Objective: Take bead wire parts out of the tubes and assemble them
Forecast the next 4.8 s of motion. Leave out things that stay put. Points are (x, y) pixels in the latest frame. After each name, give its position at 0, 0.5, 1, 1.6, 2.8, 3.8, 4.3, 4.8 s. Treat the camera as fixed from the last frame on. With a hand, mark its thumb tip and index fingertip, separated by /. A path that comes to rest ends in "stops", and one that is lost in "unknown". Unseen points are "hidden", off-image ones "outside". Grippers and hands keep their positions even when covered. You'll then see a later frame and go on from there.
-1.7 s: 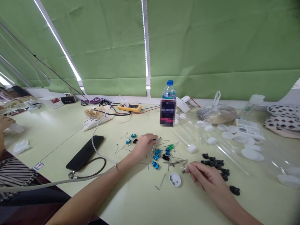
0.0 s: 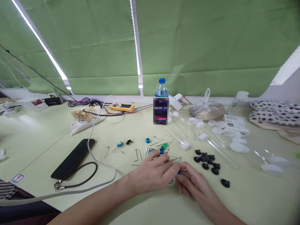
silver hex key: (188, 181) (193, 192) (187, 170) (183, 171) (179, 182) (184, 178) (183, 187) (183, 177)
blue bead wire part: (180, 173) (180, 172) (170, 165) (173, 170) (169, 184) (169, 172) (168, 175) (168, 171)
left hand: (172, 170)/(178, 165) (176, 168)/(172, 155) (172, 159)/(177, 165) (176, 167)/(173, 166) (180, 176)/(176, 186) (170, 171)/(175, 176) (169, 176)/(178, 178) (172, 171)/(176, 177)
right hand: (178, 171)/(174, 174) (182, 174)/(177, 180) (190, 170)/(186, 169) (187, 176)/(184, 178) (192, 201)/(178, 186) (189, 169)/(184, 194) (180, 174)/(181, 192) (194, 171)/(181, 181)

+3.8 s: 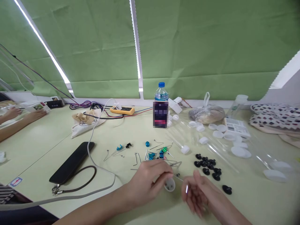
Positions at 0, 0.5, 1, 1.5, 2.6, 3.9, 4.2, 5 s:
silver hex key: (183, 183) (183, 193) (182, 183) (174, 177) (185, 187) (180, 182) (181, 177) (193, 157)
blue bead wire part: (168, 177) (167, 180) (167, 175) (167, 177) (172, 183) (169, 177) (166, 179) (166, 173)
left hand: (169, 176)/(174, 181) (168, 181)/(177, 184) (170, 176)/(175, 182) (172, 177)/(176, 185) (169, 182)/(180, 183) (176, 178)/(175, 186) (176, 171)/(171, 178) (169, 172)/(170, 181)
right hand: (188, 174)/(184, 200) (179, 179)/(181, 198) (193, 176)/(180, 187) (185, 193)/(177, 185) (183, 176)/(186, 204) (182, 181)/(184, 205) (200, 189)/(184, 177) (195, 162)/(193, 165)

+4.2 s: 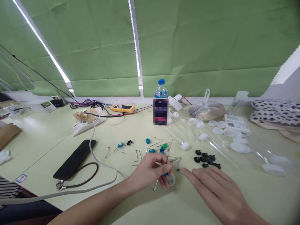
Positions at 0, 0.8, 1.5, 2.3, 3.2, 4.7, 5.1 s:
silver hex key: (181, 171) (193, 152) (188, 155) (188, 155) (186, 155) (179, 171) (178, 172)
blue bead wire part: (166, 173) (166, 168) (142, 137) stops
black bead wire part: (129, 142) (129, 142) hidden hidden (128, 136) (162, 166) (164, 167)
left hand: (176, 166)/(171, 173) (169, 167)/(171, 176) (147, 134)/(147, 141) (142, 135)/(147, 137) (133, 138)/(133, 136) (169, 168)/(169, 167) (169, 167)/(175, 165)
right hand: (199, 182)/(183, 171) (194, 158)/(193, 160) (191, 160)/(189, 163) (190, 161)/(188, 163) (192, 159)/(190, 169) (186, 175)/(183, 181) (186, 176)/(182, 180)

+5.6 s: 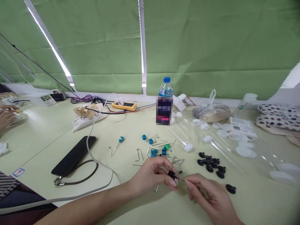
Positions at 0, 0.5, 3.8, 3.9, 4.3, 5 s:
silver hex key: (181, 179) (182, 181) (181, 185) (181, 185) (183, 182) (183, 187)
left hand: (179, 185)/(177, 175) (181, 187)/(180, 180) (173, 177)/(176, 184) (173, 177)/(176, 185) (171, 177)/(177, 181) (168, 175)/(176, 180)
right hand: (189, 184)/(185, 189) (188, 186)/(184, 192) (180, 192)/(177, 195) (180, 191)/(177, 190) (184, 174)/(184, 202) (185, 174)/(183, 206)

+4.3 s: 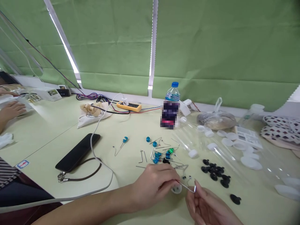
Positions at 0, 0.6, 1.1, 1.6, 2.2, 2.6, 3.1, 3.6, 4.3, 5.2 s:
silver hex key: (188, 188) (188, 193) (189, 191) (189, 189) (188, 189) (182, 184) (187, 186) (205, 170) (201, 167) (200, 167)
black bead wire part: (176, 181) (175, 181) (174, 181) (173, 177) (174, 180) (174, 179) (170, 178) (174, 173) (137, 136) (140, 136)
left hand: (177, 182)/(183, 187) (174, 180)/(182, 185) (177, 180)/(182, 188) (179, 180)/(179, 191) (179, 181)/(180, 191) (182, 186)/(182, 195) (179, 180)/(181, 187) (176, 180)/(182, 187) (142, 136)/(139, 140) (146, 139)/(142, 138)
right hand: (189, 180)/(189, 209) (191, 180)/(188, 212) (196, 177)/(192, 215) (197, 181)/(185, 197) (198, 196)/(182, 198) (192, 207)/(181, 192) (194, 185)/(198, 201) (210, 168)/(208, 183) (209, 167)/(205, 180) (207, 166)/(204, 180)

